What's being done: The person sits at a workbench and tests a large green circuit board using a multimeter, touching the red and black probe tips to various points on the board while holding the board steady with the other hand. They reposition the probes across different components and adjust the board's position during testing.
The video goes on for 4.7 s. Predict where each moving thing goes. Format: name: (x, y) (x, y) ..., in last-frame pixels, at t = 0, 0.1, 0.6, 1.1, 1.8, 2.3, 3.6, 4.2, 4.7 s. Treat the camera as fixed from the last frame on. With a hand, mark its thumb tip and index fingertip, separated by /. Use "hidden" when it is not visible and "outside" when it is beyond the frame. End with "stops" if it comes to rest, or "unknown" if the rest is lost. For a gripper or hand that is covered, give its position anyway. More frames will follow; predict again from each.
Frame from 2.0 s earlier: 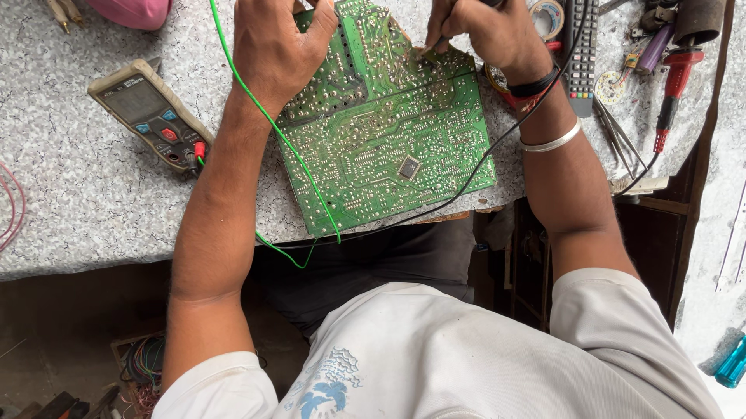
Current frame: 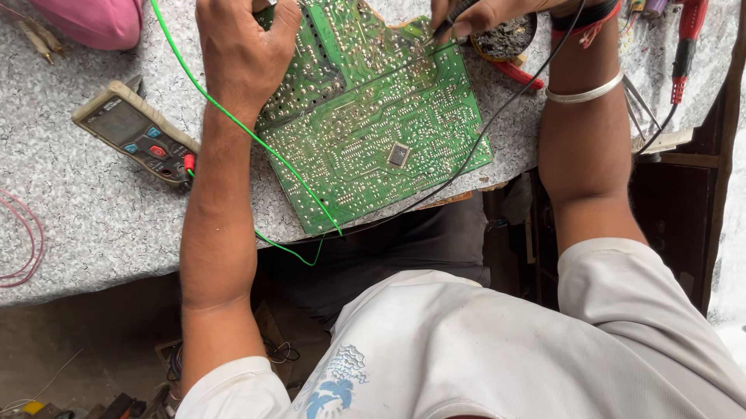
black multimeter probe: hidden (462, 17) (466, 19) (467, 17) (470, 14) (471, 14) (465, 15) (467, 11) outside
left hand: (287, 1)/(266, 15) (287, 1)/(267, 15) outside/(266, 12) outside outside outside outside outside outside

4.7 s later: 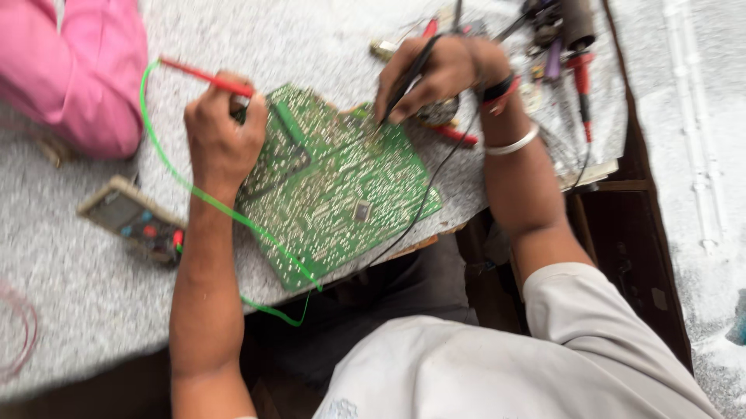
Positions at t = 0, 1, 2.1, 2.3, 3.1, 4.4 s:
black multimeter probe: (409, 78) (405, 72) (403, 71) (405, 66) stops

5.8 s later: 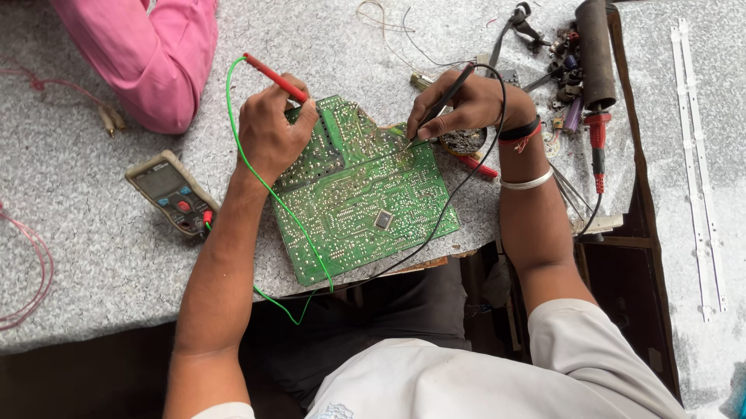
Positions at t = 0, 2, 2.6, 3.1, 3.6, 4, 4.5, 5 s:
red multimeter probe with green lead: (279, 79) hidden hidden (299, 105) (275, 83) stops
black multimeter probe: (442, 102) (430, 131) (432, 132) (437, 122) (449, 104) stops

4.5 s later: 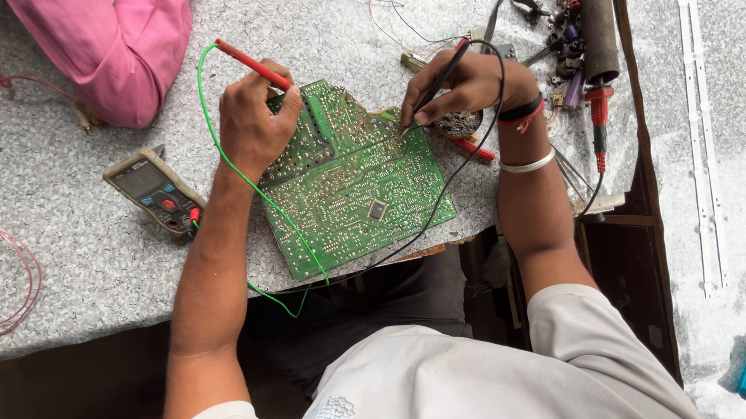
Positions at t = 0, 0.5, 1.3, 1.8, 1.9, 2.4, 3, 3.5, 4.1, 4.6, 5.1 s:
red multimeter probe with green lead: (256, 66) (257, 66) (256, 67) (256, 65) (256, 66) (258, 65) (258, 65) (278, 103) (301, 103) (308, 77) (298, 72)
black multimeter probe: (438, 81) (438, 82) (436, 81) (436, 81) (437, 81) (436, 72) (436, 64) (426, 36) (398, 96) (394, 106) (394, 112)
left hand: (299, 88)/(285, 83) (298, 89)/(286, 85) (298, 88)/(286, 84) (298, 88)/(287, 83) (298, 87)/(287, 83) (299, 87)/(288, 82) (299, 86)/(287, 83) (316, 90)/(315, 75) (348, 119)/(339, 108) (344, 116)/(337, 111) (342, 111)/(336, 115)
right hand: (418, 125)/(403, 123) (416, 125)/(401, 123) (415, 126)/(400, 125) (415, 124)/(401, 124) (414, 123)/(401, 123) (413, 113)/(400, 110) (408, 103)/(397, 98) (389, 41)/(374, 26) (353, 115)/(347, 90) (351, 116)/(349, 101) (352, 120)/(348, 103)

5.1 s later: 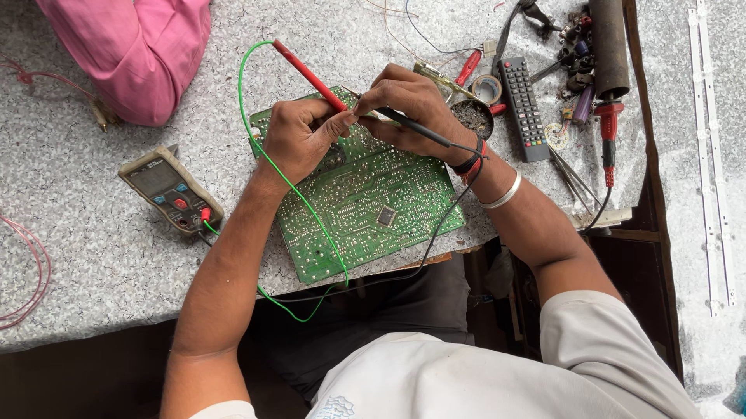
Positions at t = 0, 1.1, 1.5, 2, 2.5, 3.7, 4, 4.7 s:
red multimeter probe with green lead: (312, 78) (303, 105) (300, 101) (305, 121) (306, 122) (317, 134) (318, 133) (323, 130)
left hand: (354, 118)/(347, 121) (349, 127)/(345, 120) (349, 121)/(346, 117) (341, 110)/(350, 112) (344, 116)/(349, 115) (355, 142)/(343, 139) (357, 142)/(348, 137) (359, 141)/(351, 136)
right hand: (364, 127)/(361, 111) (369, 131)/(359, 110) (364, 130)/(358, 108) (363, 119)/(359, 103) (361, 122)/(357, 103) (362, 149)/(363, 132) (365, 139)/(365, 121) (361, 144)/(363, 118)

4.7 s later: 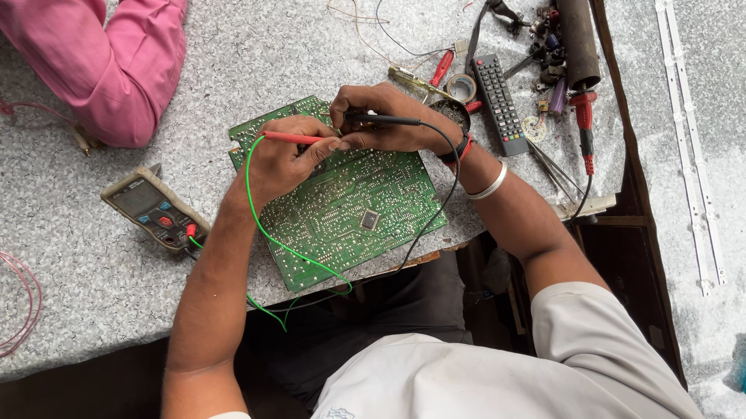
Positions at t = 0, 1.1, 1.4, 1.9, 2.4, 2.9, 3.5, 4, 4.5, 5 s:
red multimeter probe with green lead: (303, 139) (287, 132) (290, 131) (272, 110) (281, 117) (282, 122) stops
black multimeter probe: (380, 120) (378, 120) (381, 117) (402, 101) (394, 110) (388, 113) (380, 123) (377, 123) (377, 128) (377, 133)
left hand: (339, 147)/(332, 142) (324, 130)/(326, 130) (325, 128)/(325, 130) (293, 105)/(317, 106) (311, 118)/(329, 108) (317, 123)/(328, 111) (320, 126)/(314, 80) (320, 126)/(312, 79) (321, 127)/(314, 82) (321, 126)/(326, 112)
right hand: (340, 149)/(341, 124) (337, 136)/(340, 113) (343, 130)/(342, 111) (354, 105)/(350, 82) (342, 118)/(344, 102) (341, 117)/(345, 97) (342, 121)/(342, 99) (340, 122)/(339, 98) (340, 123)/(338, 108) (341, 126)/(340, 113)

